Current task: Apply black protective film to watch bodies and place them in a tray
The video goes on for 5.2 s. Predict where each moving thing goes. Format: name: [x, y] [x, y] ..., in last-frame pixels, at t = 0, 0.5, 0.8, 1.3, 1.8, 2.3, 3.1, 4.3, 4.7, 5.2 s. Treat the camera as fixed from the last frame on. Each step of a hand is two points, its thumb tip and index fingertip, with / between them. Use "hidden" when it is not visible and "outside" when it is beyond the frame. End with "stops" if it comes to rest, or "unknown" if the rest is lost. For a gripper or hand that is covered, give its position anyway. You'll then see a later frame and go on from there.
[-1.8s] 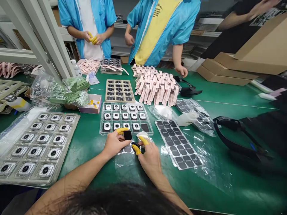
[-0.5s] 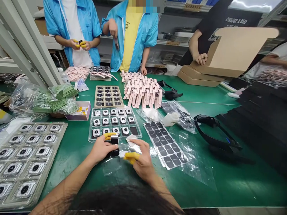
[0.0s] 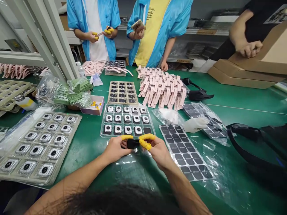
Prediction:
square smartwatch body: [130, 144] [131, 145] [131, 146] [131, 145] [131, 147] [131, 145] [148, 130] stops
square smartwatch body: [138, 130] [138, 130] [138, 130] [138, 130] [138, 130] [138, 130] hidden [129, 141] [130, 142] [129, 144]
white wiping cloth: [145, 142] [145, 142] [145, 142] [145, 142] [145, 142] [145, 142] [145, 142] hidden [136, 135] [129, 140]
black protective film piece: [135, 143] [132, 145] [132, 145] [131, 145] [131, 147] [131, 146] [148, 130] hidden hidden hidden
left hand: [133, 152]/[134, 139] [132, 153]/[134, 140] [132, 153]/[134, 141] [131, 153]/[134, 140] [132, 154]/[133, 142] [133, 155]/[133, 142] [138, 131]/[140, 132] [135, 151]/[131, 138] [133, 153]/[132, 140] [134, 154]/[132, 140]
right hand: [137, 141]/[138, 141] [132, 142]/[136, 143] [132, 143]/[136, 143] [133, 142]/[137, 139] [131, 144]/[134, 137] [130, 146]/[132, 136] [154, 128]/[153, 125] unknown

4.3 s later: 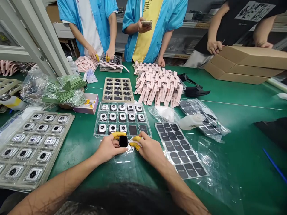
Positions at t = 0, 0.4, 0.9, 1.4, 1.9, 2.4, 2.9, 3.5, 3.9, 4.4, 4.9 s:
square smartwatch body: [123, 141] [124, 142] [124, 144] [107, 123] [117, 132] [117, 133] [126, 146] stops
white wiping cloth: hidden [130, 134] [123, 140] [138, 139] stops
black protective film piece: hidden hidden hidden [121, 145] [128, 144] [139, 155] [129, 146] [126, 146] stops
left hand: [129, 151]/[125, 137] [127, 153]/[127, 139] [128, 154]/[127, 139] [112, 127]/[107, 120] [123, 140]/[118, 129] [122, 141]/[117, 130] [127, 155]/[127, 141] [129, 155]/[128, 143] stops

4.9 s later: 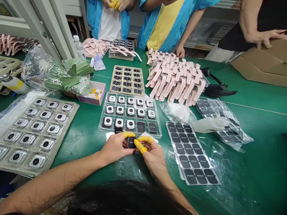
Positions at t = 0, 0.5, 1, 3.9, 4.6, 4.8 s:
square smartwatch body: [131, 143] [132, 142] [132, 143] hidden [141, 126] [141, 126]
square smartwatch body: [130, 124] [130, 124] [130, 124] [135, 134] [132, 137] [130, 139]
left hand: [135, 151]/[135, 138] [133, 150]/[134, 137] [133, 151]/[134, 138] [148, 135]/[142, 130] [141, 139]/[135, 131] [140, 144]/[131, 132]

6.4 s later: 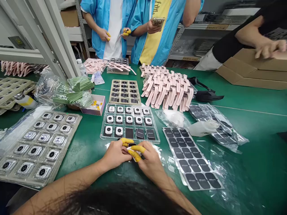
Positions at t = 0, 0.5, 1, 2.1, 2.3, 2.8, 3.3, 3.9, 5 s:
square smartwatch body: [131, 148] [131, 145] [130, 143] [118, 132] [119, 134] [120, 136] [121, 137] [130, 145] [131, 146]
white wiping cloth: [132, 149] [138, 143] [136, 138] [152, 141] stops
black protective film piece: hidden hidden hidden [126, 145] [127, 144] [128, 147] [154, 159] [137, 144] [133, 146]
left hand: [131, 157]/[133, 143] [133, 154]/[132, 142] [136, 154]/[131, 140] [124, 139]/[117, 127] [127, 142]/[120, 129] [127, 142]/[122, 132] [123, 145]/[121, 135] [133, 155]/[132, 141] [133, 155]/[132, 143]
right hand: [132, 146]/[130, 146] [132, 143]/[130, 143] [138, 138]/[136, 138] [128, 145]/[127, 138] [131, 145]/[130, 138] [135, 148]/[129, 145] [153, 154]/[153, 156] [135, 146]/[137, 144] [134, 143]/[137, 142]

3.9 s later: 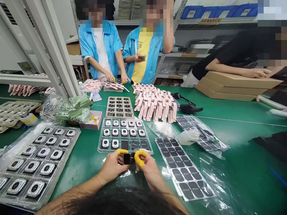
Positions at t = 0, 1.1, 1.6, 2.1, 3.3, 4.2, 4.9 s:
square smartwatch body: [126, 158] [128, 159] [128, 160] [128, 160] [127, 161] [127, 160] [125, 145]
black protective film piece: [133, 156] [129, 158] [128, 160] [128, 160] [127, 161] [127, 160] hidden
left hand: [130, 168]/[129, 154] [130, 168]/[129, 156] [129, 169]/[129, 154] [129, 168]/[130, 158] [130, 169]/[129, 156] [130, 170]/[128, 155] [123, 139]/[116, 123]
right hand: [131, 157]/[133, 157] [130, 155]/[133, 154] [128, 157]/[132, 157] [127, 158]/[132, 157] [127, 158]/[130, 150] [131, 155]/[132, 149] [129, 157]/[129, 152]

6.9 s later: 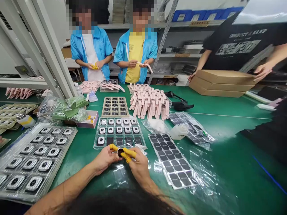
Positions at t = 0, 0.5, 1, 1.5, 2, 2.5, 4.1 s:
square smartwatch body: [121, 153] [121, 153] [121, 157] [118, 149] [119, 154] [119, 155] [110, 139]
white wiping cloth: [141, 148] [141, 148] [141, 148] [141, 148] [120, 152] [117, 151] [142, 148]
left hand: [122, 157]/[119, 152] [122, 151]/[121, 148] [125, 165]/[124, 152] [124, 157]/[119, 144] [124, 162]/[121, 149] [125, 162]/[122, 150] [116, 142]/[109, 133]
right hand: [126, 154]/[122, 151] [123, 157]/[122, 148] [123, 155]/[121, 155] [149, 153]/[146, 147] [123, 150]/[118, 150] [123, 149]/[121, 150] [234, 167]/[259, 168]

